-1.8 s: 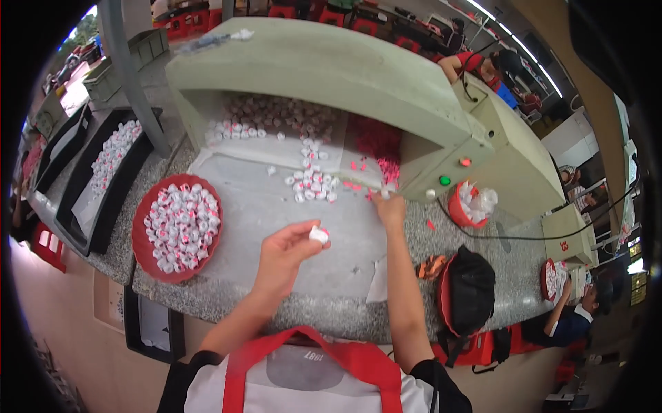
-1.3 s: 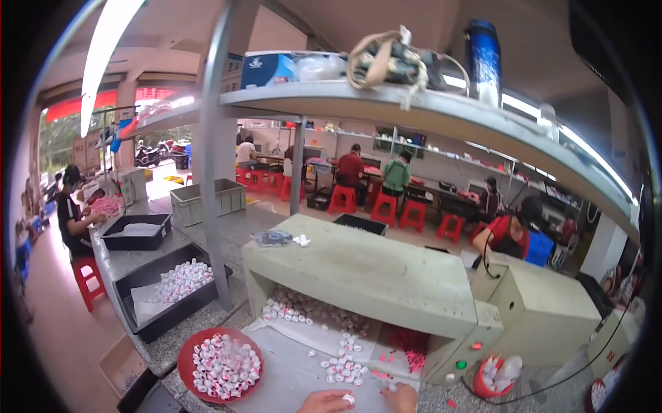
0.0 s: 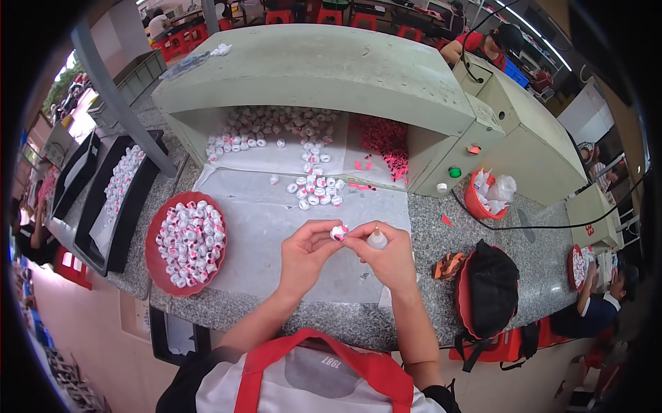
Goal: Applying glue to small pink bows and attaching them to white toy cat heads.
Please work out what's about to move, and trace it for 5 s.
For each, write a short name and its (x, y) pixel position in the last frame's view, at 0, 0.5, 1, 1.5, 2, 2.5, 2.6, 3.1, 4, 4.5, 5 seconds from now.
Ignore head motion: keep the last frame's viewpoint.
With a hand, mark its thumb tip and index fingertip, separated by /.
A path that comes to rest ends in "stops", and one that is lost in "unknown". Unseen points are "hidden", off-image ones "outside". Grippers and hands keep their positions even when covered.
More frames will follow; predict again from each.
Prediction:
clear glue squeeze bottle: (378, 240) (382, 251) (371, 236) (384, 259) (356, 250) (347, 244) (350, 250) (380, 240) (387, 281) (389, 284) (395, 286)
white toy cat head: (338, 233) (345, 241) (342, 231) (349, 260) (323, 248) (185, 206) hidden hidden hidden hidden hidden
white toy cat head: (274, 180) (274, 180) (274, 180) (274, 180) (274, 180) (274, 180) (274, 180) (314, 227) (337, 240) stops
left hand: (340, 243)/(336, 222) (341, 249)/(345, 230) (336, 235)/(338, 222) (342, 268)/(341, 249) (318, 255)/(319, 243) (211, 204)/(204, 192) (251, 181)/(244, 173) (311, 231)/(312, 215) (337, 251)/(333, 229) stops
right hand: (351, 240)/(354, 236) (352, 249)/(356, 239) (347, 239)/(351, 230) (351, 266)/(354, 252) (326, 251)/(329, 244) (320, 243)/(322, 243) (327, 248)/(329, 247) (369, 253)/(378, 232) (373, 274)/(385, 261) (375, 278)/(388, 264) (381, 279)/(392, 267)

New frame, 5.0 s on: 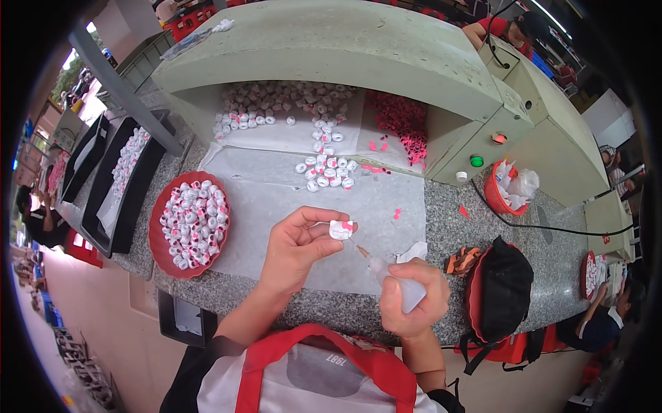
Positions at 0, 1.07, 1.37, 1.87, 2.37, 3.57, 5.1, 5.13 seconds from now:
clear glue squeeze bottle: (401, 287) (394, 251) (388, 245) (398, 255) (383, 232) (373, 171) (411, 211) (415, 212)
white toy cat head: (340, 229) (351, 231) (346, 240) (361, 246) (354, 226) (217, 203) hidden hidden
small pink bow: hidden (366, 241) (348, 245) (366, 250) (355, 228) hidden hidden hidden
left hand: (339, 245)/(337, 216) (349, 244)/(348, 223) (341, 251)/(343, 228) (353, 252)/(360, 234) (347, 230)/(351, 218) (216, 215)/(215, 202) (331, 227)/(341, 205) (332, 229)/(342, 206)
right hand: (386, 276)/(400, 265) (374, 240)/(374, 232) (355, 249)/(366, 245) (365, 254)/(372, 242) (357, 238)/(362, 228) (364, 171)/(369, 161) (406, 211)/(410, 196) (405, 212)/(411, 197)

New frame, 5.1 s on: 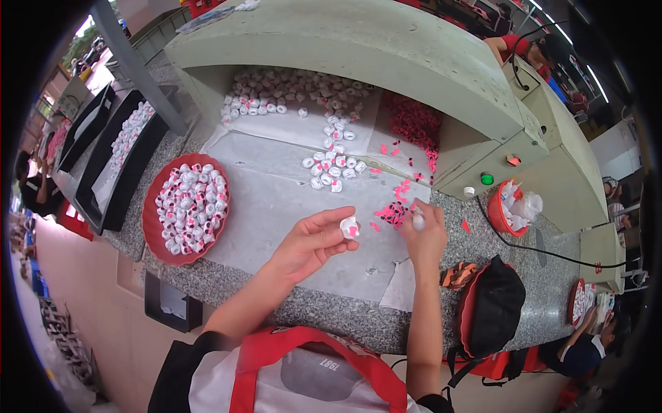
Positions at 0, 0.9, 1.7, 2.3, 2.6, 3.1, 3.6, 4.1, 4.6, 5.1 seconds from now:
clear glue squeeze bottle: (418, 221) (399, 297) (398, 300) (401, 302) (399, 307) (389, 229) (404, 239) (397, 246) (374, 227) (383, 238)
white toy cat head: (350, 228) (349, 241) (349, 242) (346, 241) (346, 242) (335, 237) (337, 235) (331, 238) (319, 231) (313, 233)
small pink bow: hidden hidden hidden hidden hidden hidden hidden (370, 245) (368, 237) (366, 231)
left hand: (336, 232)/(348, 209) (346, 253)/(346, 226) (344, 255)/(345, 227) (342, 255)/(346, 228) (341, 257)/(343, 228) (330, 252)/(334, 228) (334, 249)/(334, 224) (329, 251)/(330, 227) (319, 246)/(316, 221) (316, 243)/(312, 221)
right hand: (408, 220)/(415, 206) (389, 289)/(403, 277) (385, 291)/(400, 278) (388, 292)/(403, 281) (387, 296)/(402, 285) (381, 232)/(386, 224) (381, 240)/(385, 229) (379, 242)/(381, 235) (361, 236)/(375, 227) (365, 235)/(374, 232)

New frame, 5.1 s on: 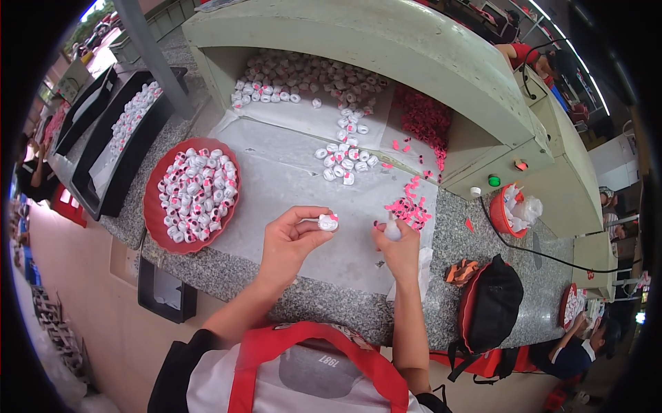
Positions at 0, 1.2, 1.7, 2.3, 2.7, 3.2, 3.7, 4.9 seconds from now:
clear glue squeeze bottle: (392, 230) (396, 240) (404, 260) (371, 250) (330, 237) (396, 262) (434, 272) (421, 286)
white toy cat head: (328, 222) (367, 231) (369, 256) (337, 246) (279, 215) hidden hidden hidden
left hand: (331, 233)/(328, 210) (362, 236)/(367, 222) (359, 264)/(364, 246) (327, 254)/(331, 235) (271, 223)/(270, 210) (324, 176)/(325, 162) (369, 232)/(373, 205) (362, 239)/(370, 212)
right hand: (375, 227)/(383, 224) (371, 244)/(376, 231) (373, 264)/(380, 250) (340, 253)/(347, 240) (307, 236)/(313, 229) (377, 258)/(386, 246) (428, 270)/(439, 253) (406, 275)/(421, 265)

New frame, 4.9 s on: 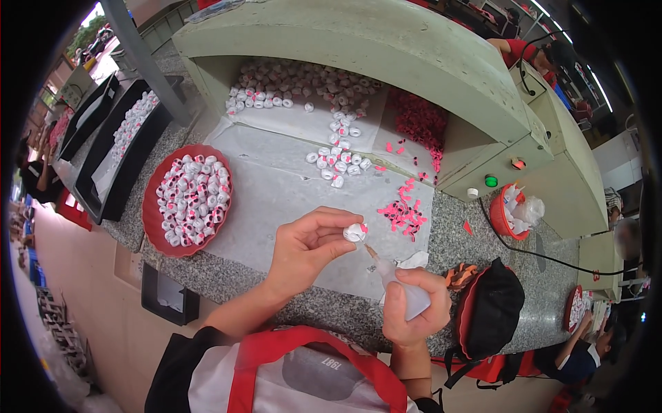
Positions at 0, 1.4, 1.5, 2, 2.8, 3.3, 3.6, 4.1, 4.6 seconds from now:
clear glue squeeze bottle: (405, 293) (410, 303) (409, 302) (408, 299) (396, 231) (392, 268) (393, 262) (389, 264) (391, 257)
white toy cat head: (355, 232) (358, 237) (358, 236) (359, 238) (341, 226) (349, 236) (352, 248) (353, 246) (357, 241)
small pink bow: hidden hidden hidden hidden hidden (352, 251) (351, 253) (358, 249) (356, 237)
left hand: (348, 245)/(355, 218) (349, 249)/(356, 220) (350, 248)/(356, 219) (351, 249)/(356, 224) (335, 237)/(337, 214) (346, 248)/(351, 222) (344, 261)/(355, 237) (345, 251)/(354, 236) (347, 244)/(350, 223)
right hand: (390, 281)/(405, 272) (394, 290)/(409, 282) (393, 290)/(408, 281) (392, 285)/(405, 276) (392, 230)/(400, 226) (362, 260)/(365, 250) (363, 257)/(374, 249) (357, 258)/(364, 242) (358, 253)/(367, 238)

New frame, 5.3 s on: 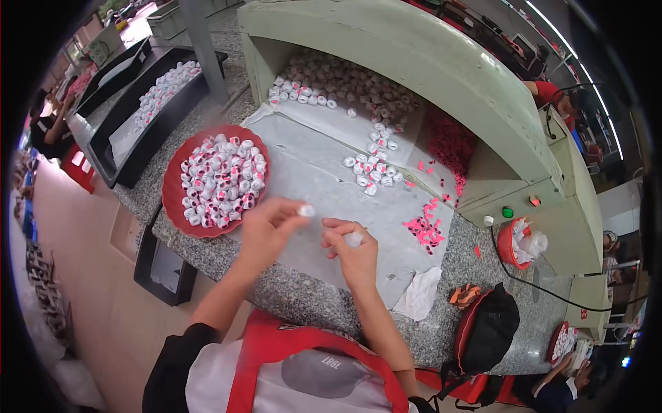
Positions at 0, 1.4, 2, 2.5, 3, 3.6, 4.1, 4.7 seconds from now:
clear glue squeeze bottle: (354, 239) (428, 301) (425, 302) (430, 303) (430, 304) (411, 219) (408, 215) (412, 225)
white toy cat head: hidden (386, 237) (382, 238) (384, 240) (384, 240) (364, 226) stops
left hand: (301, 218)/(300, 208) (379, 250)/(386, 222) (375, 251)/(384, 228) (377, 252)/(385, 225) (375, 251)/(383, 224) (360, 239)/(363, 213) (361, 239)/(364, 214) (356, 237)/(358, 214)
right hand: (329, 231)/(332, 229) (417, 293)/(430, 284) (413, 293)/(423, 284) (418, 292)/(432, 284) (420, 293)/(428, 282) (406, 225)/(417, 222) (405, 224)/(414, 220) (410, 233)/(420, 226)

